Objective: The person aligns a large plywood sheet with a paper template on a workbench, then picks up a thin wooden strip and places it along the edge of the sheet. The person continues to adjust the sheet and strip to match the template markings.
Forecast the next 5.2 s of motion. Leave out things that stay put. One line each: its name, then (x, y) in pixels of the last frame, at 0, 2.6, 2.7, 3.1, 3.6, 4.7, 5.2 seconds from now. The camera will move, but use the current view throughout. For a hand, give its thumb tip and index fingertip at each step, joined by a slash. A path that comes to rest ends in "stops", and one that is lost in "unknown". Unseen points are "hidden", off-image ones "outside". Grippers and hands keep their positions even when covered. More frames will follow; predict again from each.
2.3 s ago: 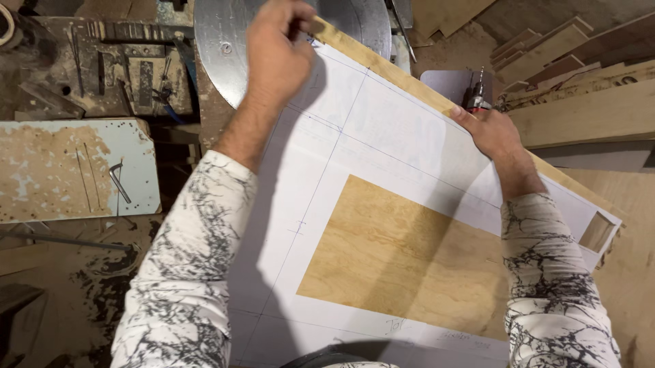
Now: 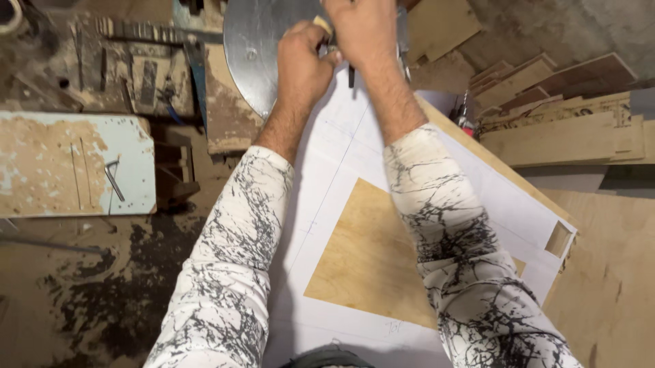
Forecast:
plywood sheet with white paper template: (414, 261) (402, 256) (410, 264) (427, 270) (436, 274) (416, 197) (416, 185)
left hand: (343, 54)/(328, 43) (303, 58)/(309, 17) (301, 54)/(309, 18) (290, 41)/(307, 18) (272, 42)/(283, 26) (156, 108)/(155, 95) (165, 120)/(158, 105)

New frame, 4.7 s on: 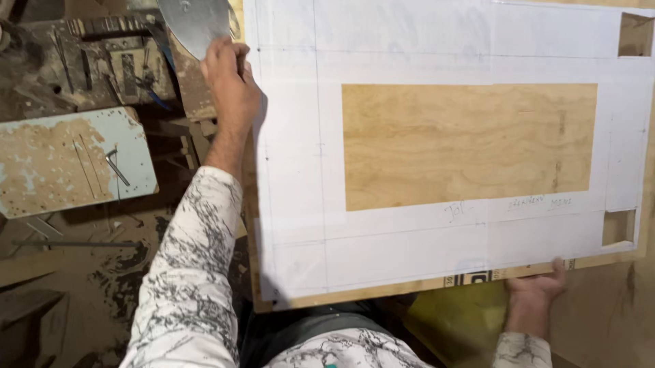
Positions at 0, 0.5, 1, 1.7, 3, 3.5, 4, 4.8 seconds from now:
plywood sheet with white paper template: (475, 143) (475, 132) (525, 105) (518, 118) (500, 103) (484, 130) (491, 131) (491, 126)
left hand: (248, 72)/(248, 59) (257, 80)/(252, 66) (319, 128)/(313, 126) (334, 109)/(330, 109) (317, 233)/(328, 236) (301, 234)/(308, 242) (307, 223)/(311, 234) (308, 225)/(311, 235)
right hand: (561, 259)/(545, 247) (552, 228)/(556, 227) (628, 198)/(620, 197) (597, 197)/(592, 200) (587, 183)/(575, 178) (509, 234)/(498, 226) (479, 239)/(472, 237) (478, 238)/(473, 236)

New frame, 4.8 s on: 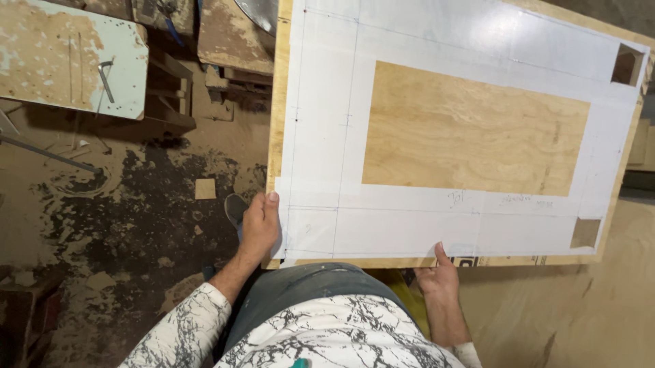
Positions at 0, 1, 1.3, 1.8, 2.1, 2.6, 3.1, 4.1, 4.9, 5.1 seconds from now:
left hand: (272, 195)/(273, 208) (276, 195)/(278, 207) (279, 194)/(280, 209) (282, 197)/(283, 209) (283, 196)/(284, 208) (286, 197)/(287, 210) (284, 197)/(286, 209) (286, 197)/(287, 211) stops
right hand: (439, 245)/(435, 242) (444, 237)/(440, 235) (445, 241)/(441, 240) (447, 239)/(444, 238) (450, 241)/(446, 239) (452, 244)/(447, 242) (452, 243)/(447, 241) (455, 247)/(450, 245) (459, 245)/(454, 243) (459, 243)/(454, 241)

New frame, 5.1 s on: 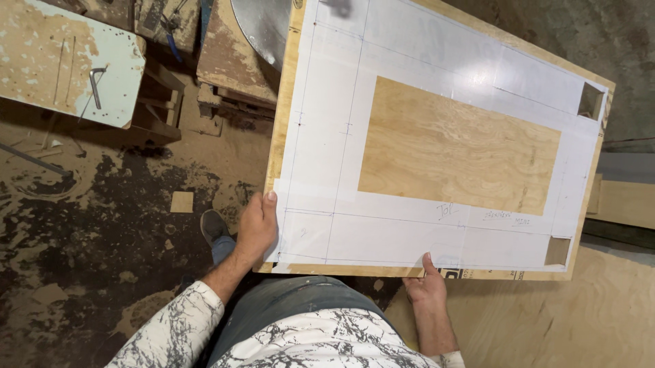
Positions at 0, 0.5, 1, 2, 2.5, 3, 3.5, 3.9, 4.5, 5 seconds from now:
plywood sheet with white paper template: (462, 150) (462, 148) (464, 149) (455, 145) (456, 145) (451, 139) (443, 147) (439, 149) (434, 150) (427, 153)
left hand: (271, 194)/(270, 208) (272, 193)/(270, 207) (270, 190)/(268, 204) (265, 186)/(263, 202) (264, 182)/(261, 197) (248, 171)/(244, 187) (240, 150)/(233, 166) (239, 145)/(233, 163) (231, 138)/(226, 157) (222, 125)/(214, 144)
right hand: (427, 255)/(422, 253) (428, 252)/(424, 250) (428, 253)/(423, 251) (423, 249)/(416, 249) (421, 249)/(412, 249) (413, 249)/(399, 249) (397, 251)/(373, 257) (395, 254)/(367, 259) (488, 287)/(483, 300) (511, 303)/(492, 293)

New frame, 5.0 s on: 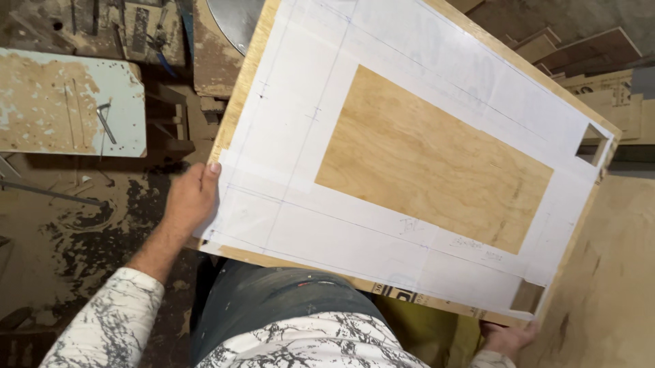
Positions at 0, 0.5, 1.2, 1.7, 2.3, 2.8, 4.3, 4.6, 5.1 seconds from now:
plywood sheet with white paper template: (438, 166) (437, 178) (408, 159) (356, 122) (332, 150) (281, 162) (271, 172) (274, 176) (273, 170)
left hand: (216, 164)/(212, 181) (214, 150)/(203, 163) (285, 220)/(269, 192) (255, 280)/(232, 243) outside/(184, 359) outside outside stops
right hand: (542, 317)/(520, 302) (542, 345)/(523, 325) (468, 362)/(436, 349) outside outside (379, 352)/(378, 347) (375, 367)/(375, 363) stops

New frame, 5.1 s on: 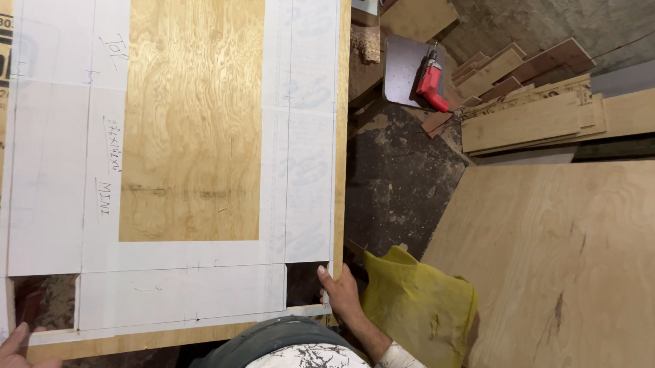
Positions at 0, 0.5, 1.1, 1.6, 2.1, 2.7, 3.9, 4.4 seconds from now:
left hand: (35, 309)/(64, 310) (80, 316)/(80, 311) (83, 353)/(79, 334) (87, 340)/(79, 315) (71, 310)/(63, 303) (70, 305)/(56, 293) (48, 302)/(79, 298) (46, 303)/(79, 305)

